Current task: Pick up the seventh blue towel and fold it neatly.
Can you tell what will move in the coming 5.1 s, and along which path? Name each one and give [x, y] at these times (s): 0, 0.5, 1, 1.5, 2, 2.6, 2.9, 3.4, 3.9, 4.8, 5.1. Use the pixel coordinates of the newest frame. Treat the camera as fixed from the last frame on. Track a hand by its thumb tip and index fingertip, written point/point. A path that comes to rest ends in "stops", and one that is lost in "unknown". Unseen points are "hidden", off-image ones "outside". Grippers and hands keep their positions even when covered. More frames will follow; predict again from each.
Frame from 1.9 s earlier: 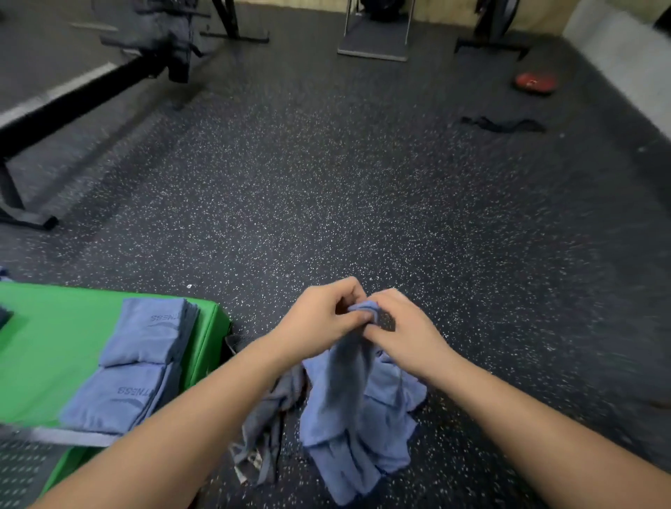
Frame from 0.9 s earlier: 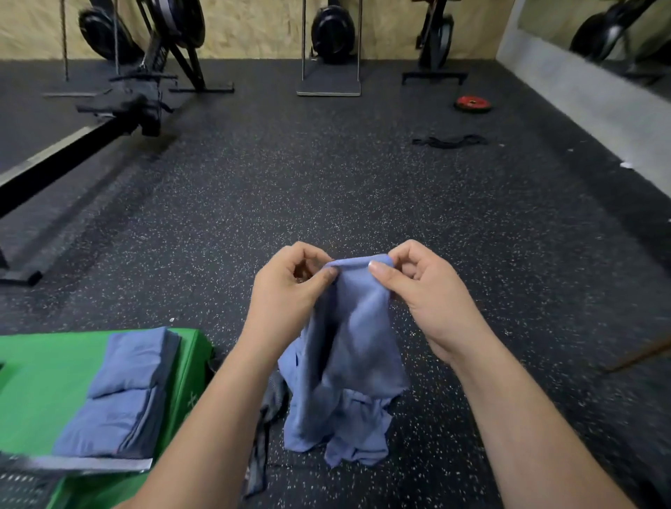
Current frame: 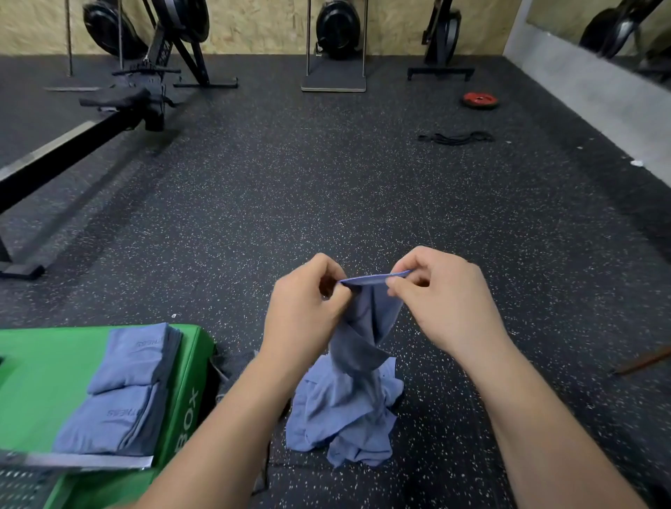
blue towel: [363, 327] [343, 327] [338, 312] [344, 300] [344, 311] [347, 340] [342, 347] [343, 338] [343, 331] [344, 317] [351, 335]
left hand: [339, 291]/[340, 288] [272, 274]/[279, 272] [242, 242]/[241, 252] [229, 212]/[233, 221] [252, 223]/[250, 238] [340, 267]/[344, 273] [343, 270]/[350, 272] [338, 266]/[349, 258] [330, 267]/[339, 259] [310, 251]/[318, 244] [342, 270]/[346, 257]
right hand: [393, 280]/[397, 282] [432, 254]/[440, 263] [444, 228]/[444, 237] [465, 203]/[466, 214] [447, 215]/[454, 232] [359, 267]/[374, 281] [357, 269]/[355, 279] [354, 270]/[355, 254] [353, 288]/[365, 265] [370, 271]/[376, 246] [350, 284]/[354, 284]

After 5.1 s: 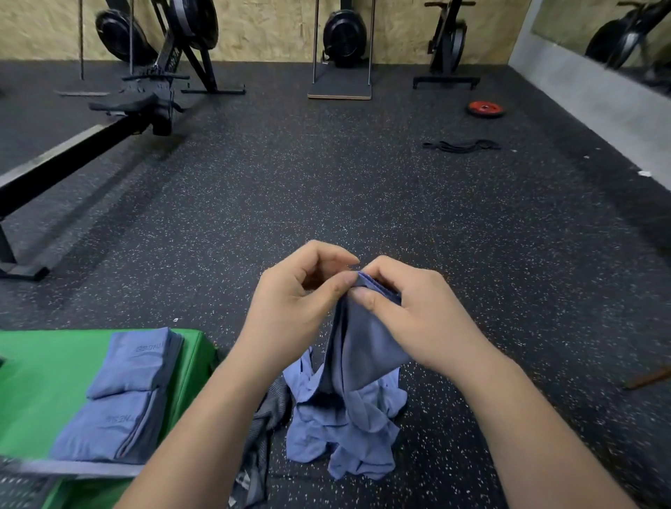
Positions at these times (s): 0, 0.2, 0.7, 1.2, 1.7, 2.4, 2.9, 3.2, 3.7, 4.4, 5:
blue towel: [356, 346] [364, 346] [390, 342] [392, 341] [372, 327] [351, 362] [384, 333] [383, 328] [386, 331] [374, 299] [369, 293]
left hand: [348, 278]/[352, 266] [357, 289]/[346, 273] [373, 317]/[363, 302] [360, 333]/[359, 301] [331, 330]/[328, 323] [353, 320]/[343, 307] [361, 330]/[358, 318] [358, 328]/[363, 322] [362, 332]/[359, 334] [316, 315]/[312, 325] [266, 282]/[257, 308]
right hand: [357, 293]/[360, 293] [369, 280]/[370, 289] [397, 253]/[396, 262] [411, 243]/[409, 253] [450, 225]/[445, 234] [371, 310]/[374, 315] [402, 271]/[404, 284] [404, 263]/[410, 278] [406, 261]/[412, 276] [446, 246]/[445, 262] [453, 247]/[465, 266]

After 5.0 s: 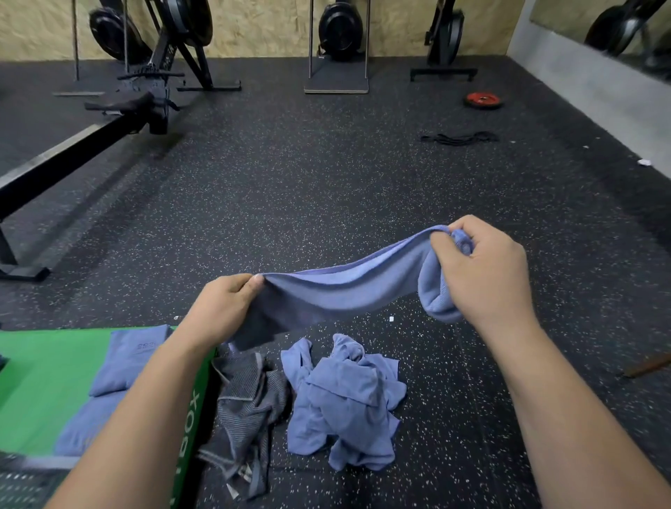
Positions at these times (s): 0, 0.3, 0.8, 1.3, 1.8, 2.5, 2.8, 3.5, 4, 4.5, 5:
blue towel: [362, 285] [347, 322] [357, 377] [357, 356] [364, 319] [355, 311] [357, 311] [328, 370] [327, 370] [333, 334] [354, 334]
left hand: [261, 277]/[252, 303] [319, 296]/[309, 308] [338, 330]/[330, 332] [319, 316]/[299, 325] [293, 277]/[286, 289] [292, 269]/[286, 271] [294, 269]/[285, 253] [322, 314]/[322, 310] [336, 318]/[337, 303] [327, 295]/[329, 278] [343, 297]/[334, 297]
right hand: [444, 238]/[456, 256] [375, 284]/[388, 288] [352, 331]/[350, 322] [359, 314]/[360, 315] [387, 296]/[394, 298] [388, 285]/[386, 285] [389, 284]/[386, 284] [344, 316]/[337, 309] [359, 329]/[333, 304] [340, 293]/[335, 299] [355, 272]/[359, 284]

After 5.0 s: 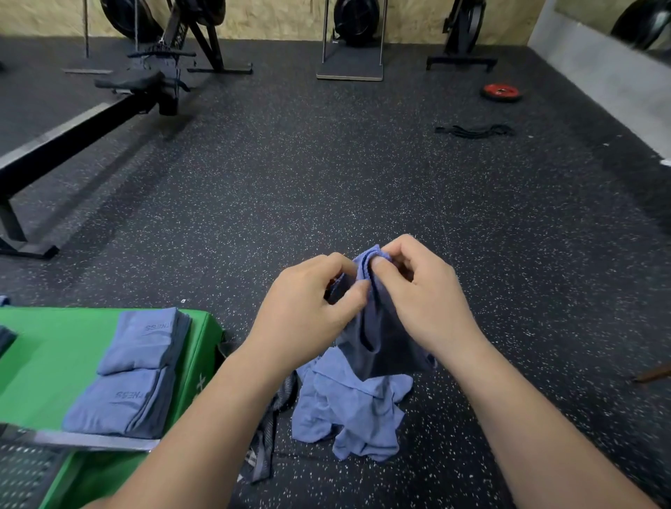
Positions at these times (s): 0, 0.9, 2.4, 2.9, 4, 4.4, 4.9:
blue towel: [375, 325] [357, 314] [391, 287] [388, 270] [355, 272] [363, 293] [351, 331]
left hand: [366, 286]/[356, 285] [320, 272]/[324, 282] [352, 338]/[355, 318] [288, 287]/[296, 285] [235, 223]/[235, 261] [305, 247]/[301, 247] [347, 272]/[359, 271]
right hand: [378, 261]/[382, 273] [402, 263]/[398, 268] [418, 230]/[420, 244] [469, 216]/[466, 232] [472, 224]/[468, 235] [439, 234]/[443, 248] [360, 280]/[366, 278]

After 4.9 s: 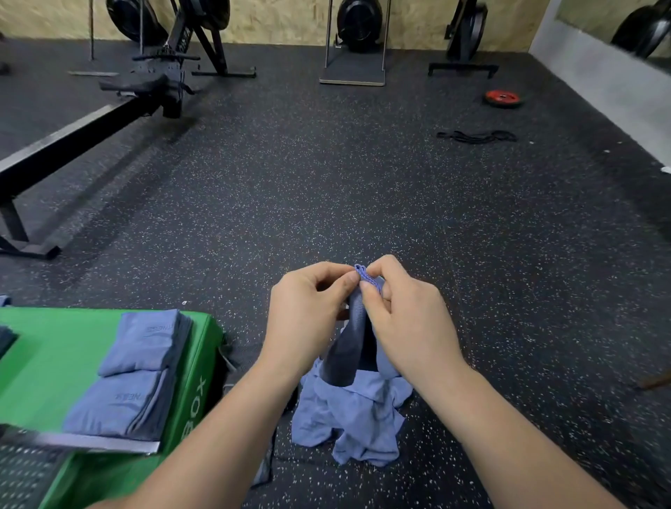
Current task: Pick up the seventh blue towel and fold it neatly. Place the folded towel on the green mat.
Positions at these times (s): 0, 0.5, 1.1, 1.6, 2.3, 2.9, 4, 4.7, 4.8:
blue towel: [354, 336] [343, 315] [352, 332] [369, 315] [376, 284] [384, 278] [157, 371] [123, 392] [125, 397]
left hand: [351, 276]/[362, 276] [351, 266]/[352, 262] [347, 294]/[364, 250] [361, 294]/[352, 281] [326, 235]/[324, 253] [350, 255]/[355, 251] [147, 353]/[147, 343] [114, 382]/[106, 369] [142, 370]/[140, 365]
right hand: [364, 284]/[369, 282] [354, 299]/[344, 287] [357, 304]/[361, 257] [373, 274]/[382, 278] [413, 232]/[421, 249] [430, 227]/[432, 249] [190, 389]/[212, 336] [144, 409]/[176, 366] [175, 393]/[195, 363]

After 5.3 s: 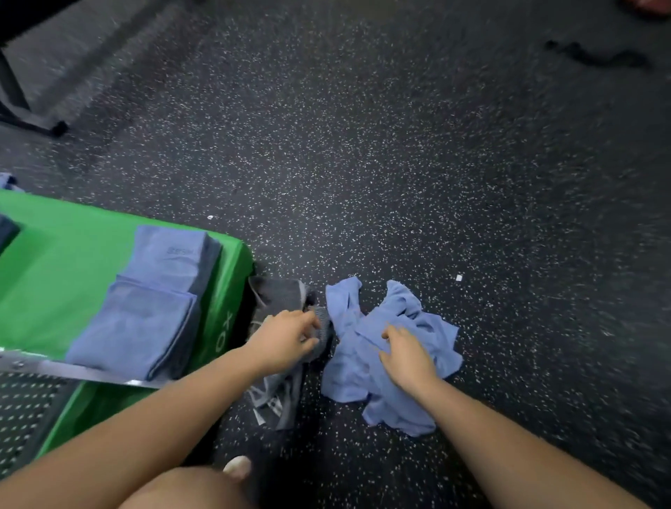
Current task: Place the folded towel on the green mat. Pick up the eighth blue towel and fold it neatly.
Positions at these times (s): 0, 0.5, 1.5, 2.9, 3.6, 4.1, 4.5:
blue towel: [398, 352] [399, 355] [433, 348] [568, 385] [550, 441] [542, 451] [544, 455]
left hand: [315, 341]/[316, 330] [328, 345]/[331, 340] [399, 245]/[392, 264] [416, 199]/[408, 217] [580, 310]/[560, 330] [579, 322]/[590, 340] [576, 316]/[596, 333]
right hand: [385, 350]/[385, 338] [411, 343]/[413, 351] [499, 265]/[502, 270] outside [652, 333]/[664, 359] [611, 343]/[623, 364] [619, 353]/[604, 345]

